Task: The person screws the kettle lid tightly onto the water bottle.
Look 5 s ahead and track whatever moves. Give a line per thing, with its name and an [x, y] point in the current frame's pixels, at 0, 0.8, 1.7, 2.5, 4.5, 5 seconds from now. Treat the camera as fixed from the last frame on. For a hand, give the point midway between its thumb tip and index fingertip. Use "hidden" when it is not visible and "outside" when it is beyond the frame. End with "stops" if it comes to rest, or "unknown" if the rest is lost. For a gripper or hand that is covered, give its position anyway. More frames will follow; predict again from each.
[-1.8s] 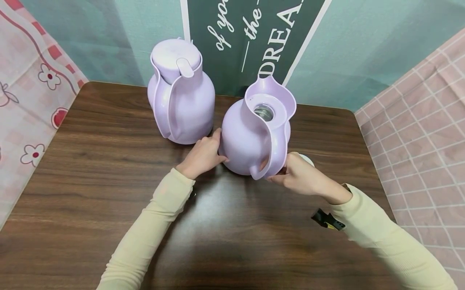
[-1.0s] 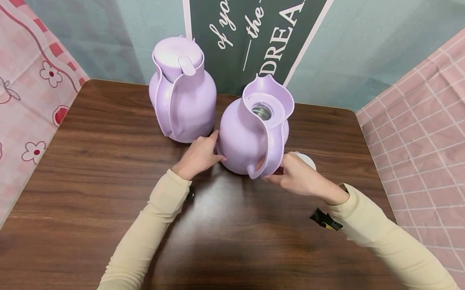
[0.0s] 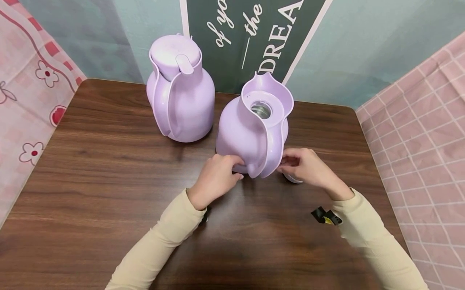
left hand: [248, 172] [258, 174] stops
right hand: [282, 167] [301, 160] stops

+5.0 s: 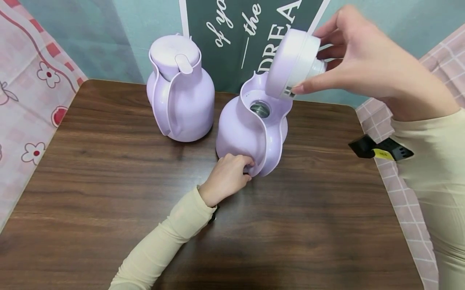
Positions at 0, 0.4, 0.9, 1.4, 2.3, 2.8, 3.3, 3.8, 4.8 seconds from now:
lavender thermos lid with lever: hidden hidden [266, 81] [270, 92] [270, 93] stops

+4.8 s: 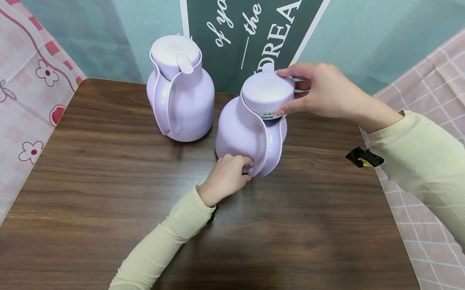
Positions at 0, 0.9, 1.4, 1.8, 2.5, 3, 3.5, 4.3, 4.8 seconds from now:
right hand: [282, 92] [282, 90] [283, 91] [278, 89] [278, 89] [278, 90] [285, 92] [294, 86] [295, 92]

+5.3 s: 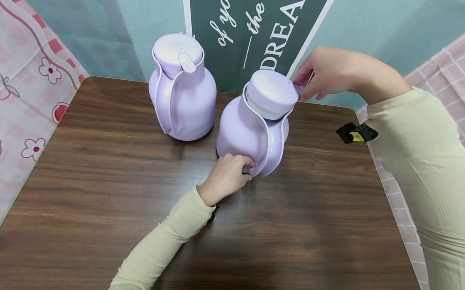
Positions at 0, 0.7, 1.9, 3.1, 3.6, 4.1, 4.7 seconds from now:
right hand: [303, 94] [302, 95] [307, 100] [295, 103] [293, 93] [291, 92] [288, 101]

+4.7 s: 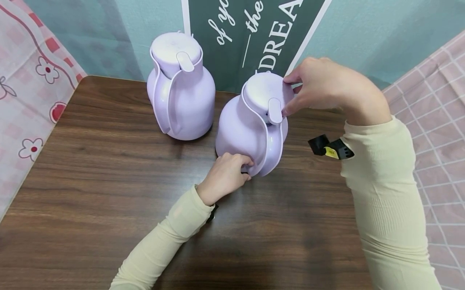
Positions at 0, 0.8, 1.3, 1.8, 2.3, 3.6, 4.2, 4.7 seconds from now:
right hand: [287, 99] [286, 91] [289, 97] [294, 109] [289, 90] [292, 86] [293, 93] [290, 88]

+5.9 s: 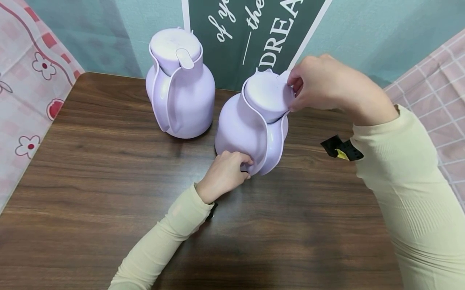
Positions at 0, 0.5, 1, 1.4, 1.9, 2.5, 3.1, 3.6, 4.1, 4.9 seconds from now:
right hand: [295, 97] [303, 96] [306, 85] [304, 90] [308, 100] [305, 104] [304, 107] [301, 110] [300, 113] [299, 114]

